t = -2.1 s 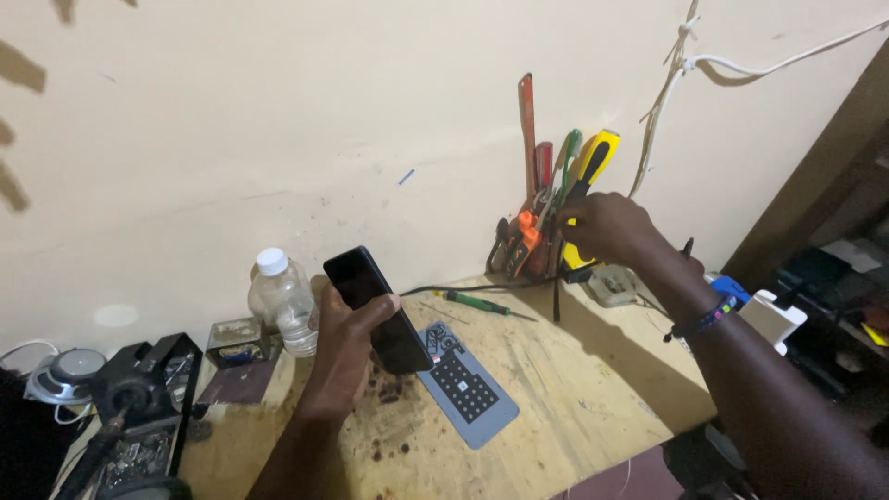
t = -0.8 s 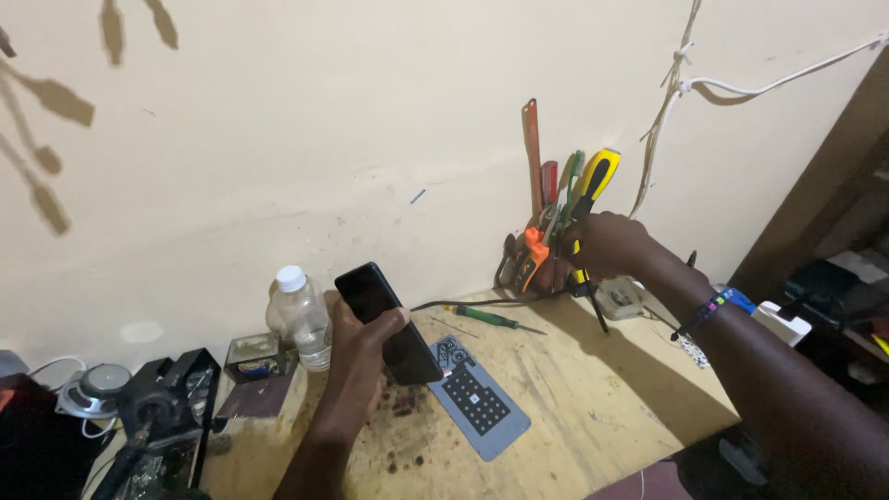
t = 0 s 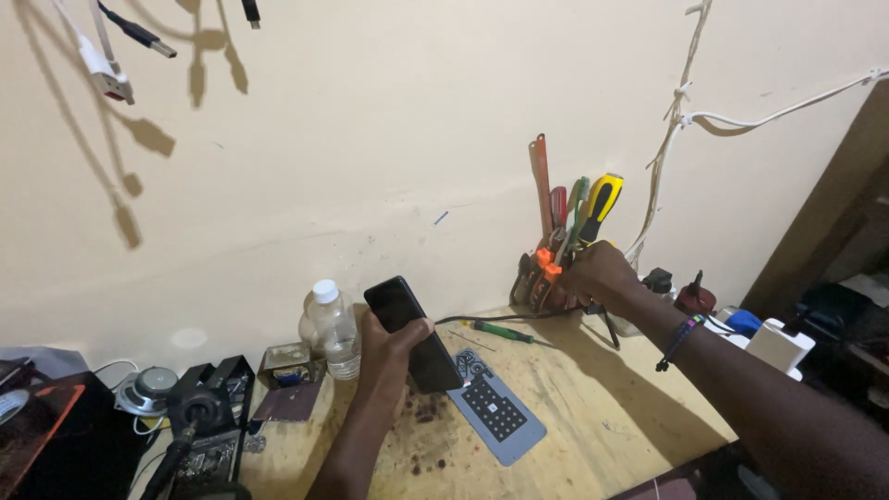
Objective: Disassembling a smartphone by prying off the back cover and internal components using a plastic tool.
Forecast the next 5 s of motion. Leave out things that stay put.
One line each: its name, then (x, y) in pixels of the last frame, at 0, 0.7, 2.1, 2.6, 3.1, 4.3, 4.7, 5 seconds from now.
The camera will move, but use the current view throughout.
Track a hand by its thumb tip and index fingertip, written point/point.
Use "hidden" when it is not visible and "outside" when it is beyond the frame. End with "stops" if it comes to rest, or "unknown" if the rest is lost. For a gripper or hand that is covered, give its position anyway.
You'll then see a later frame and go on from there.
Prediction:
orange plastic pry tool: hidden hidden hidden (581, 248) (472, 288) (449, 335) (453, 336) (456, 326)
left hand: (442, 319)/(404, 304) (438, 318)/(401, 301) (435, 319)/(402, 303) (435, 322)/(403, 307) (425, 307)/(407, 306) (420, 322)/(393, 326) (417, 319)/(396, 311) (414, 322)/(387, 313)
right hand: (567, 283)/(575, 289) (570, 276)/(576, 278) (575, 280)/(574, 272) (579, 258)/(576, 245) (465, 284)/(469, 284) (447, 346)/(431, 313) (454, 349)/(446, 325) (448, 352)/(452, 317)

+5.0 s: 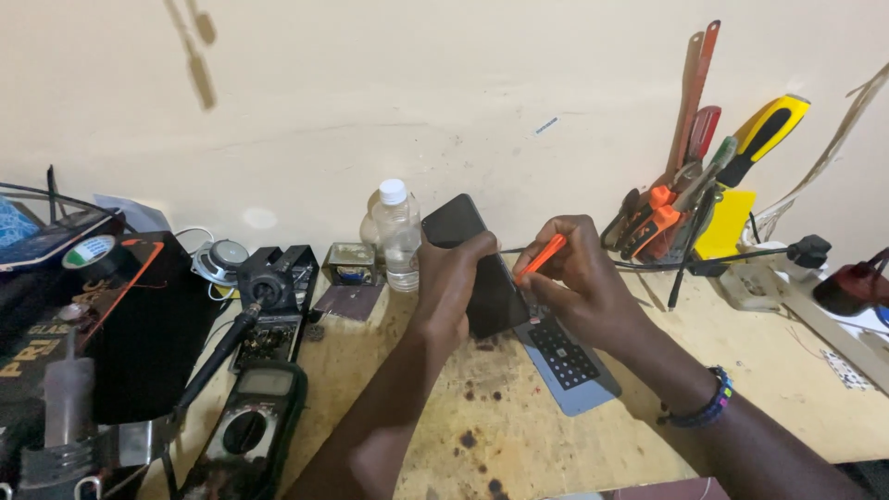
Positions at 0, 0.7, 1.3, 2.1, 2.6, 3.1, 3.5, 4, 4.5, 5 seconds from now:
black smartphone: (476, 268) (479, 274) (490, 266) (482, 269) (482, 273) (481, 264) (480, 265) (479, 266) (498, 277) (499, 284)
orange plastic pry tool: (542, 257) (536, 260) (549, 235) (534, 206) (540, 197) (548, 198) (549, 203) (551, 209) (539, 213) (543, 212)
left hand: (495, 243)/(463, 229) (506, 253)/(466, 240) (533, 249)/(473, 230) (523, 266)/(464, 233) (524, 247)/(465, 235) (520, 247)/(462, 229) (529, 242)/(460, 229) (536, 246)/(466, 228) (555, 281)/(496, 242) (560, 295)/(501, 252)
right hand: (527, 284)/(539, 246) (523, 281)/(534, 251) (530, 251)/(550, 224) (514, 225)/(536, 190) (516, 212)/(541, 183) (523, 216)/(544, 184) (527, 222)/(543, 191) (528, 236)/(542, 201) (520, 232)/(529, 200) (522, 234)/(528, 197)

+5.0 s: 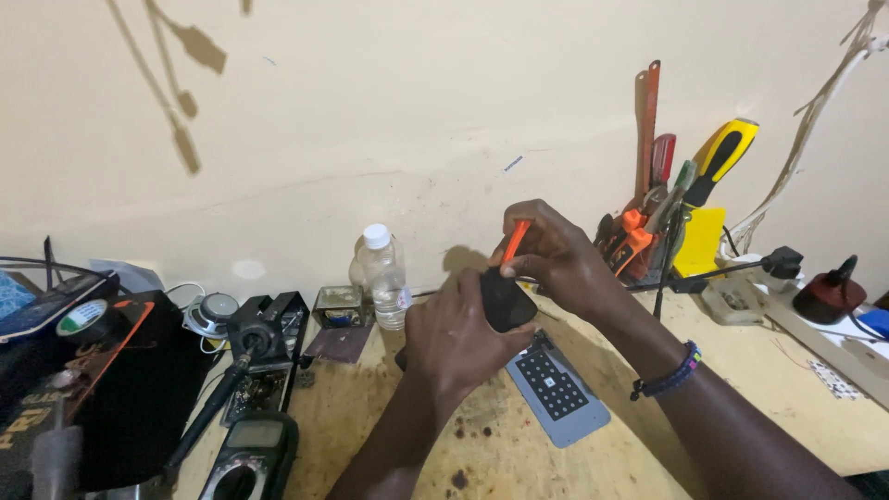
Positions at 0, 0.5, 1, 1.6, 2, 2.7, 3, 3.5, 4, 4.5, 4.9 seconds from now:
black smartphone: (479, 315) (486, 324) (496, 332) (482, 307) (475, 298) (532, 243) (479, 243) (403, 292) (487, 318) (478, 318) (473, 318)
orange plastic pry tool: (514, 243) (515, 249) (514, 254) (542, 240) (532, 259) (625, 203) (576, 229) (514, 267) (557, 237) (549, 270) (549, 298)
left hand: (538, 323)/(480, 284) (546, 334)/(485, 296) (565, 345)/(499, 300) (542, 322)/(481, 268) (526, 312)/(471, 260) (444, 256)/(433, 245) (445, 247)/(461, 235) (381, 266)/(371, 240) (498, 251)/(502, 267) (488, 255)/(469, 284) (478, 251)/(464, 277)
right hand: (496, 266)/(498, 230) (506, 275)/(492, 229) (508, 275)/(488, 234) (530, 248)/(527, 229) (502, 282)/(487, 264) (586, 212)/(574, 209) (543, 244)/(549, 240) (500, 280)/(504, 279) (527, 250)/(542, 238) (521, 292)/(532, 270) (525, 324)/(531, 300)

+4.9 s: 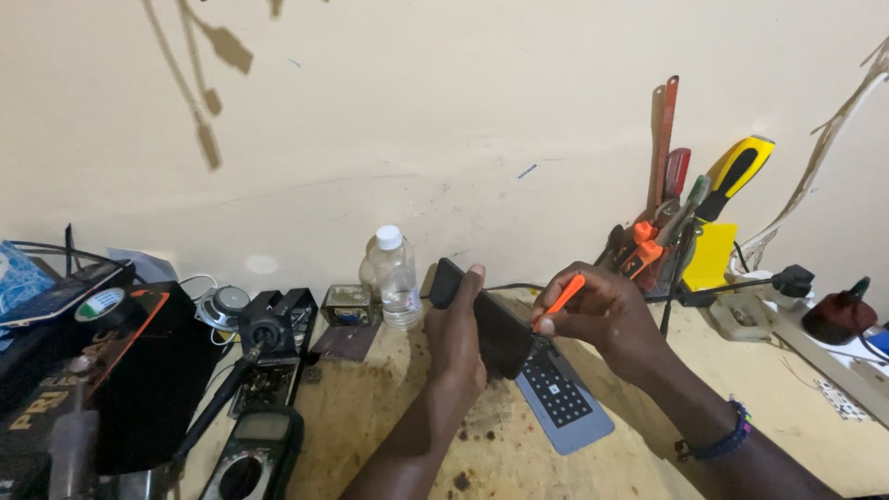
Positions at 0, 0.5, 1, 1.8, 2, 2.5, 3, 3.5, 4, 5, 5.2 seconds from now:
black smartphone: (483, 318) (480, 316) (480, 319) (478, 315) (484, 311) (481, 302) (478, 296) (474, 299) (443, 274) (410, 282) (406, 284)
orange plastic pry tool: (560, 301) (545, 302) (532, 304) (527, 261) (549, 273) (524, 291) (509, 291) (500, 311) (527, 298) (465, 395) (458, 397)
left hand: (491, 252)/(475, 278) (493, 255)/(455, 274) (501, 262)/(454, 275) (488, 239)/(461, 254) (483, 238)/(470, 256) (482, 246)/(462, 251) (510, 269)/(464, 244) (503, 303)/(469, 265) (469, 278)/(421, 234) (337, 254)/(395, 207) (333, 256)/(394, 210)
right hand: (535, 326)/(542, 303) (527, 332)/(532, 314) (515, 323)/(527, 310) (496, 279)/(509, 274) (517, 291)/(517, 283) (503, 312)/(504, 319) (506, 314)/(503, 316) (499, 321)/(492, 309) (503, 313)/(483, 301) (451, 374)/(449, 331) (467, 377)/(448, 332)

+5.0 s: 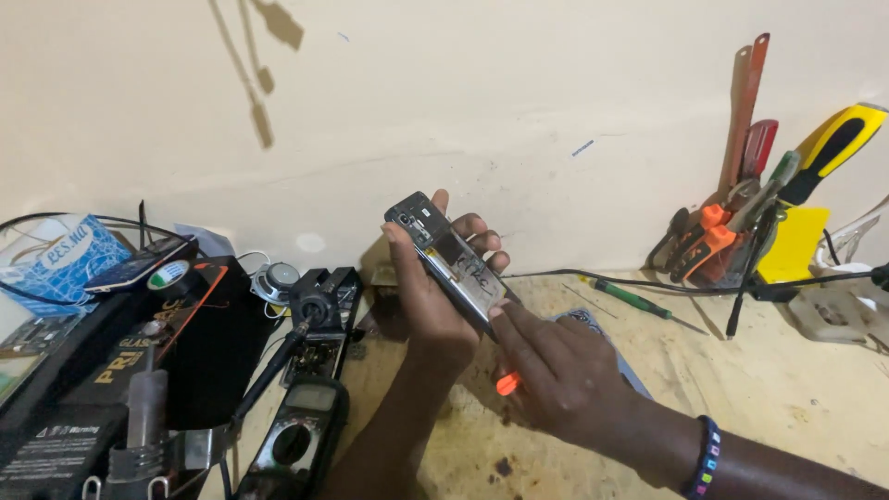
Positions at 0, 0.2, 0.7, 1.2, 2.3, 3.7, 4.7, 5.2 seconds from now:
black smartphone: (456, 265) (452, 267) (450, 266) (486, 256) (532, 286) (522, 302) (511, 298) (514, 299)
orange plastic pry tool: (510, 382) (503, 384) (520, 372) (559, 346) (611, 271) (589, 276) (577, 265) (578, 268)
left hand: (384, 234)/(441, 188) (380, 237)/(441, 192) (393, 233)/(435, 202) (526, 269)/(455, 212) (567, 331)/(525, 244) (557, 306)/(507, 243) (540, 288)/(495, 248) (553, 291)/(480, 240)
right hand: (496, 361)/(495, 316) (513, 364)/(494, 317) (518, 330)/(503, 305) (540, 317)/(535, 289) (569, 268)/(547, 258) (548, 287)/(533, 283) (549, 273)/(549, 260) (542, 281)/(546, 269)

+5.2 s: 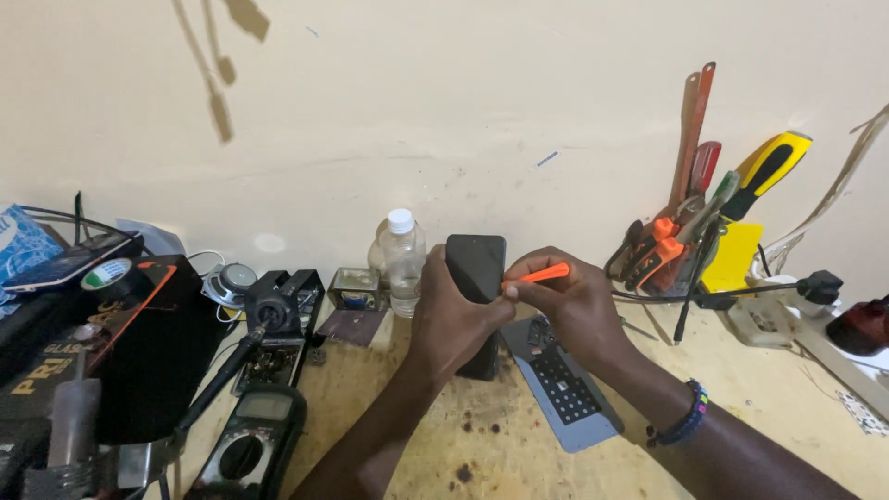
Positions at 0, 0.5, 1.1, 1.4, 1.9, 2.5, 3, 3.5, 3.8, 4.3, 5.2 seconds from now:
black smartphone: (475, 304) (475, 304) (480, 308) (485, 312) (486, 315) (490, 318) (491, 314) (489, 305) (492, 306) (481, 307) (478, 306)
orange plastic pry tool: (538, 275) (538, 269) (543, 265) (545, 256) (547, 249) (553, 239) (568, 232) (570, 243) (569, 240) (581, 295) hidden
left hand: (513, 297)/(444, 245) (508, 306)/(447, 248) (512, 313)/(462, 257) (517, 315)/(472, 259) (518, 317)/(482, 269) (523, 317)/(487, 267) (532, 313)/(492, 255) (530, 305)/(477, 238) (521, 316)/(482, 242) (516, 279)/(479, 241) (502, 269)/(496, 270)
right hand: (503, 287)/(507, 275) (502, 283)/(505, 270) (511, 279)/(516, 264) (520, 269)/(522, 252) (522, 265)/(520, 255) (528, 254)/(525, 245) (528, 254)/(529, 237) (535, 267)/(536, 252) (536, 264)/(534, 252) (600, 304)/(585, 298) (542, 301)/(544, 297)

